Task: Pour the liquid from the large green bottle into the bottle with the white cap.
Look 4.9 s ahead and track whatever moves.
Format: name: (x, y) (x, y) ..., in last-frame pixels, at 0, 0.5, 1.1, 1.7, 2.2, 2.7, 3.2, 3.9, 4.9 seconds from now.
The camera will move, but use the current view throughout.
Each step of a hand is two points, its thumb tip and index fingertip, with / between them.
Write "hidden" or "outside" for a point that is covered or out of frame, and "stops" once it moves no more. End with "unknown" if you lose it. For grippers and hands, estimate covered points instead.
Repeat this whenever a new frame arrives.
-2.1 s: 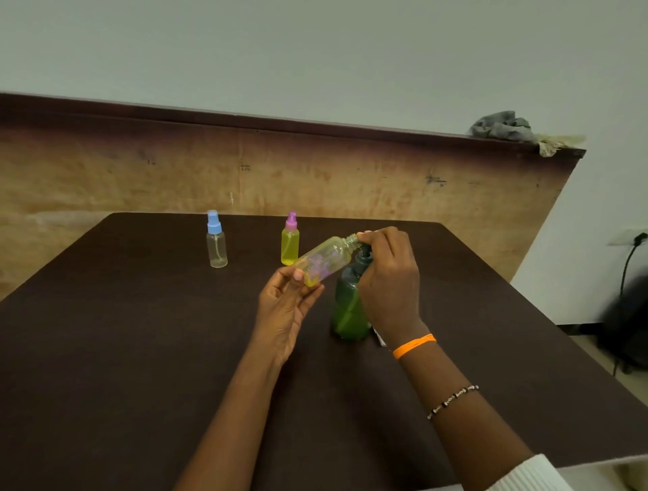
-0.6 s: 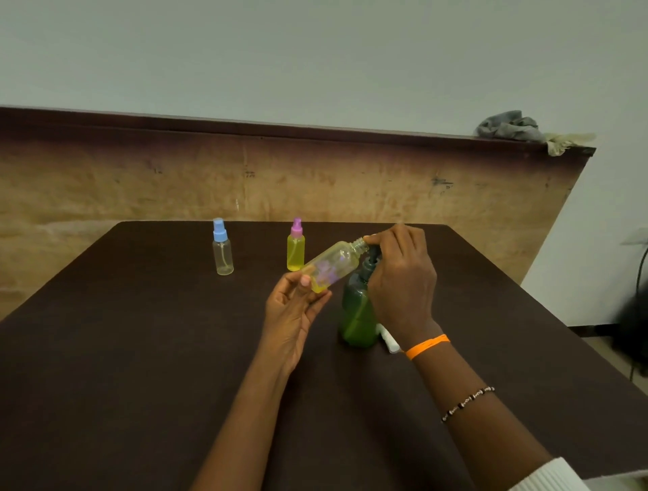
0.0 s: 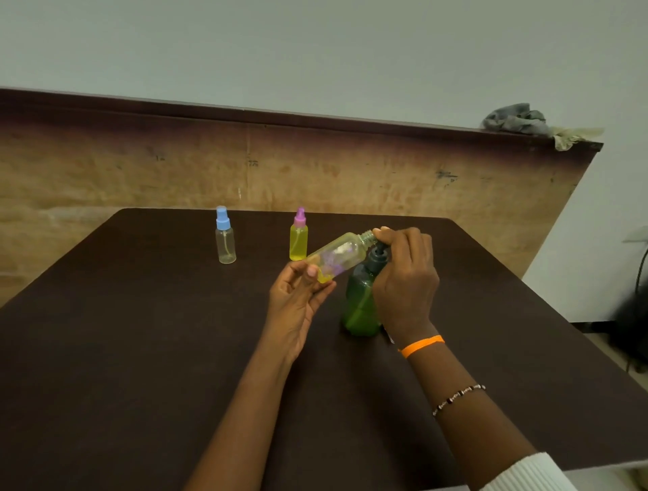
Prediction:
left hand: (313, 263)/(316, 262) (313, 267)/(315, 263) (316, 269)/(316, 262) (315, 266)/(315, 250) (316, 267)/(316, 250) (316, 268)/(315, 252) (315, 270)/(315, 253) (313, 265)/(314, 253) (322, 276)/(315, 250)
right hand: (392, 237)/(380, 234) (391, 240)/(380, 233) (392, 238)/(378, 240) (391, 239)/(377, 231) (395, 240)/(378, 231) (393, 239)/(378, 232) (394, 235)/(378, 231) (390, 250)/(376, 233) (391, 254)/(379, 232)

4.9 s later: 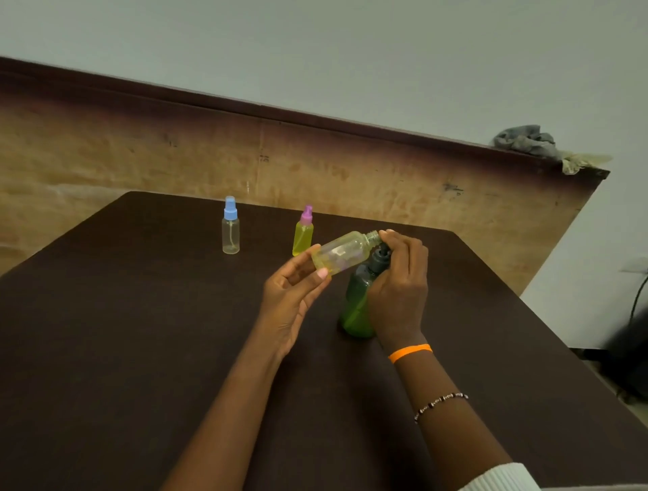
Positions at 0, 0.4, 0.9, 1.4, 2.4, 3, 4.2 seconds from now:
left hand: (325, 272)/(321, 246) (325, 271)/(319, 241) (318, 260)/(320, 240) stops
right hand: (396, 256)/(386, 234) (399, 256)/(384, 234) (400, 254)/(385, 234) (399, 255)/(383, 235) (400, 244)/(387, 237) (401, 242)/(386, 238) (400, 236)/(384, 231)

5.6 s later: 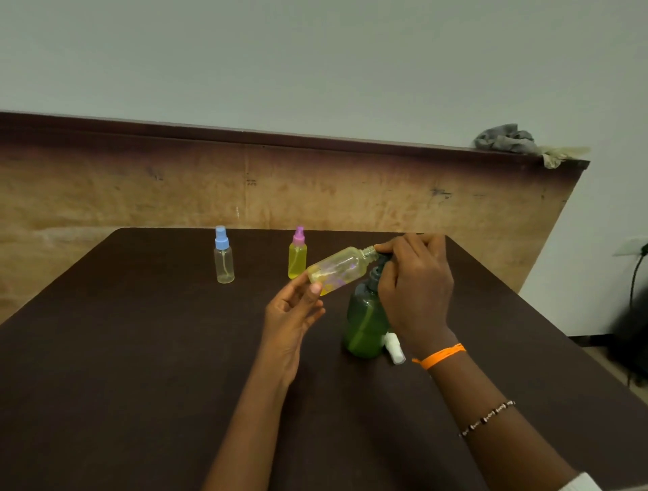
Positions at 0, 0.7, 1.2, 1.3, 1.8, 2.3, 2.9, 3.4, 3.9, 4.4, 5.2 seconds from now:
right hand: (397, 256)/(382, 249) (398, 269)/(381, 250) (402, 267)/(382, 251) (399, 263)/(384, 253) (396, 257)/(383, 256) (397, 271)/(379, 253) (398, 262)/(380, 250) (399, 250)/(381, 248) (400, 252)/(383, 251) (399, 249)/(383, 251) (398, 257)/(384, 257)

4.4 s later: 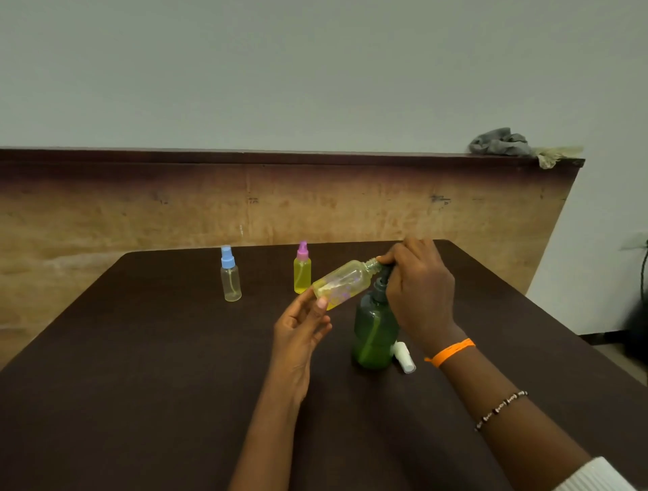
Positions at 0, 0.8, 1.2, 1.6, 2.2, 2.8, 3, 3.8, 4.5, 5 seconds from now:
right hand: (400, 259)/(385, 262) (400, 267)/(387, 268) (401, 271)/(385, 264) (399, 261)/(386, 261) (404, 281)/(387, 260) (401, 267)/(391, 264) (401, 260)/(390, 260) (397, 265)/(385, 267) (398, 273)/(384, 266) (396, 274)/(384, 266)

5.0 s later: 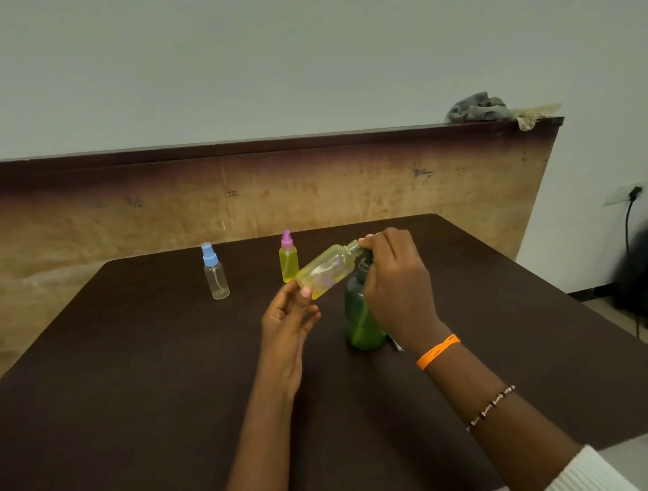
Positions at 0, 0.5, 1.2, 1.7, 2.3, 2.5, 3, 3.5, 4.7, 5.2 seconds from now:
right hand: (379, 253)/(367, 246) (381, 247)/(368, 245) (384, 245)/(369, 245) (381, 245)/(370, 245) (381, 240)/(368, 242) (385, 248)/(368, 243) (389, 255)/(370, 242) (389, 257)/(367, 243) (384, 252)/(365, 242) (380, 244)/(368, 244)

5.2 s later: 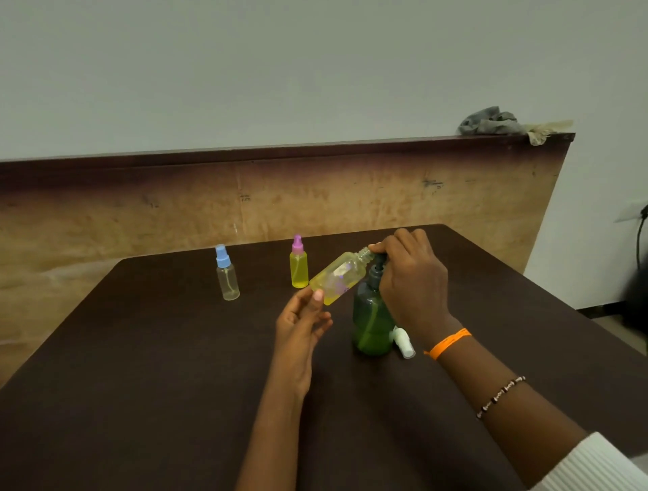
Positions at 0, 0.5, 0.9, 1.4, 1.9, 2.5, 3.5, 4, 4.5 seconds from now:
right hand: (390, 252)/(378, 252) (390, 247)/(382, 253) (387, 265)/(374, 258) (389, 264)/(371, 257) (389, 261)/(371, 254) (390, 256)/(373, 251) stops

